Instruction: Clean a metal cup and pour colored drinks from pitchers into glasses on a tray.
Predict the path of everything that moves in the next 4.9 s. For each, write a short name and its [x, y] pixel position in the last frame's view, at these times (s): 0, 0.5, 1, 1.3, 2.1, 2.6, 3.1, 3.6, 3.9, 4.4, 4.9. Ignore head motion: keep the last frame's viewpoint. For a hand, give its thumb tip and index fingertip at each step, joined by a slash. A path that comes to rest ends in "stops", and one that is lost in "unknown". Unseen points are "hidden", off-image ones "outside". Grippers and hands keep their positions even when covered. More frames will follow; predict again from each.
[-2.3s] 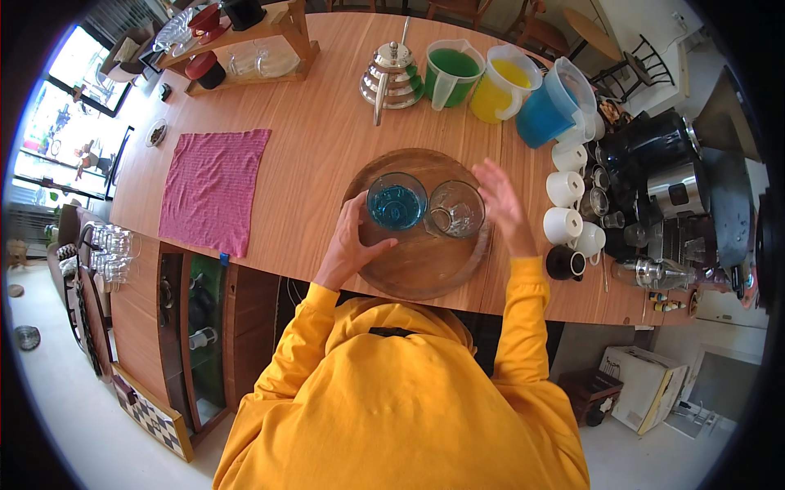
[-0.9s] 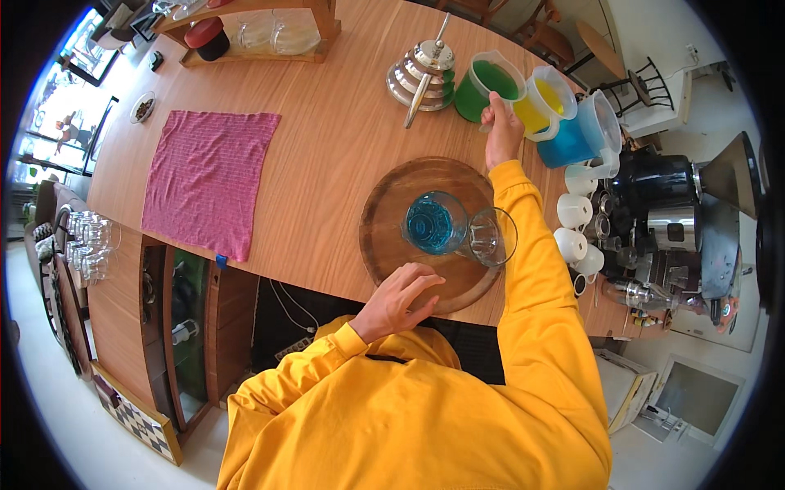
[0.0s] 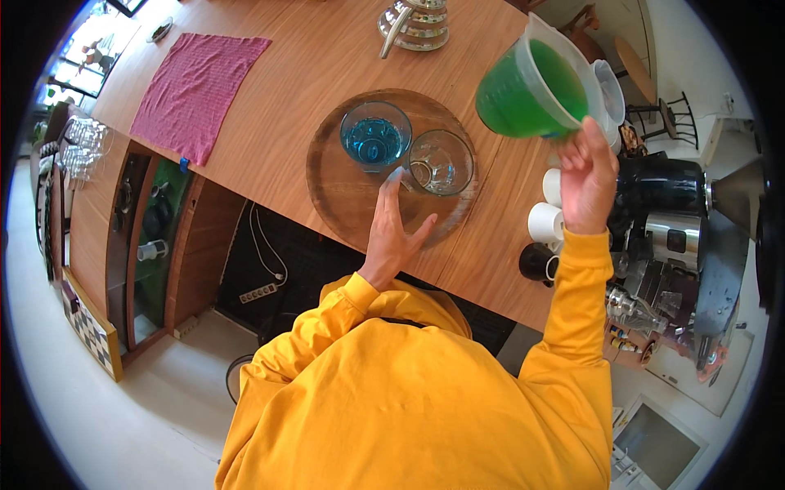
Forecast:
plastic pitcher of green drink: [537, 88] [546, 175] [522, 198] [518, 199] [547, 203] [572, 203] [596, 204] [618, 207] [628, 207] [635, 205] [624, 204]
left hand: [433, 216]/[401, 170] [435, 195]/[402, 153] stops
right hand: [593, 122]/[591, 149] [590, 201]/[595, 230] [555, 220]/[567, 244] [551, 222]/[567, 245] [587, 226]/[602, 249] [617, 226]/[632, 252] [651, 230]/[650, 249] [681, 241]/[671, 245] [691, 242]/[677, 228] [701, 241]/[684, 233] [691, 236]/[678, 240]

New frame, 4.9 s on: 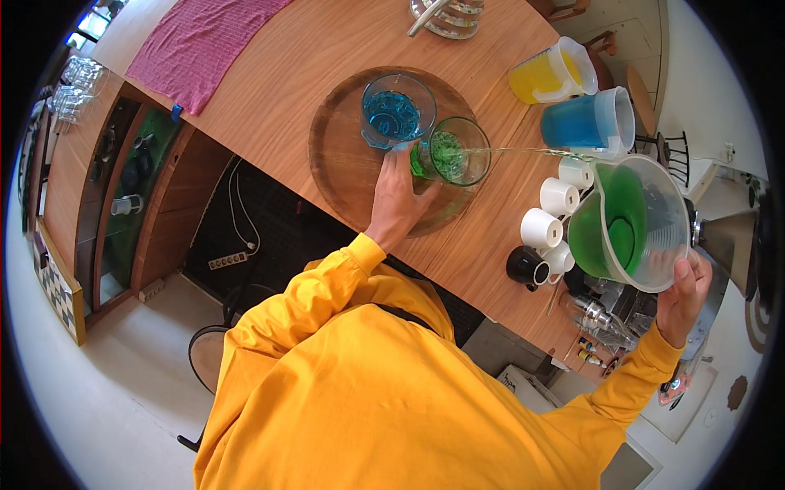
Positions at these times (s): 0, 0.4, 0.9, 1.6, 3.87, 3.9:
plastic pitcher of green drink: [627, 223] [606, 217] [580, 210] [612, 222] [501, 58] [501, 57]
right hand: [683, 263]/[668, 264] [655, 250]/[645, 263] [624, 238]/[627, 260] [664, 262]/[654, 268] [508, 71]/[501, 94] [507, 70]/[500, 92]

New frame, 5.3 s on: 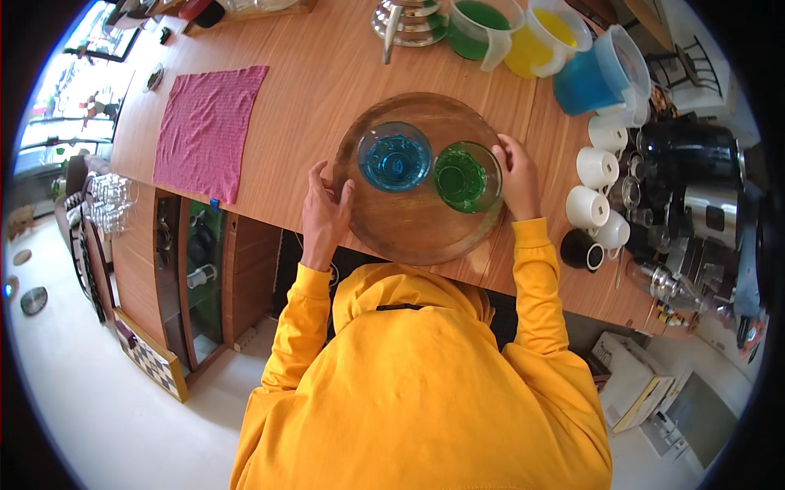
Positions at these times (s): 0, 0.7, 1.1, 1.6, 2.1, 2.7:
round wooden tray: [420, 179] [414, 182] [415, 192] [431, 225] [473, 290] [520, 362]
glass of blue drink: [394, 157] [387, 157] [387, 171] [420, 210] [492, 299] [552, 382]
clear glass for green drink: [465, 176] [460, 180] [461, 201] [479, 263] [512, 350] [539, 416]
left hand: [349, 183]/[328, 164] [337, 159]/[327, 156] [340, 166]/[335, 158] [368, 170]/[366, 161] [437, 222]/[441, 212] [529, 310]/[530, 296]
right hand: [498, 146]/[502, 134] [494, 155]/[498, 144] [504, 172]/[509, 161] [521, 239]/[529, 230] [534, 321]/[542, 315] [540, 395]/[546, 393]

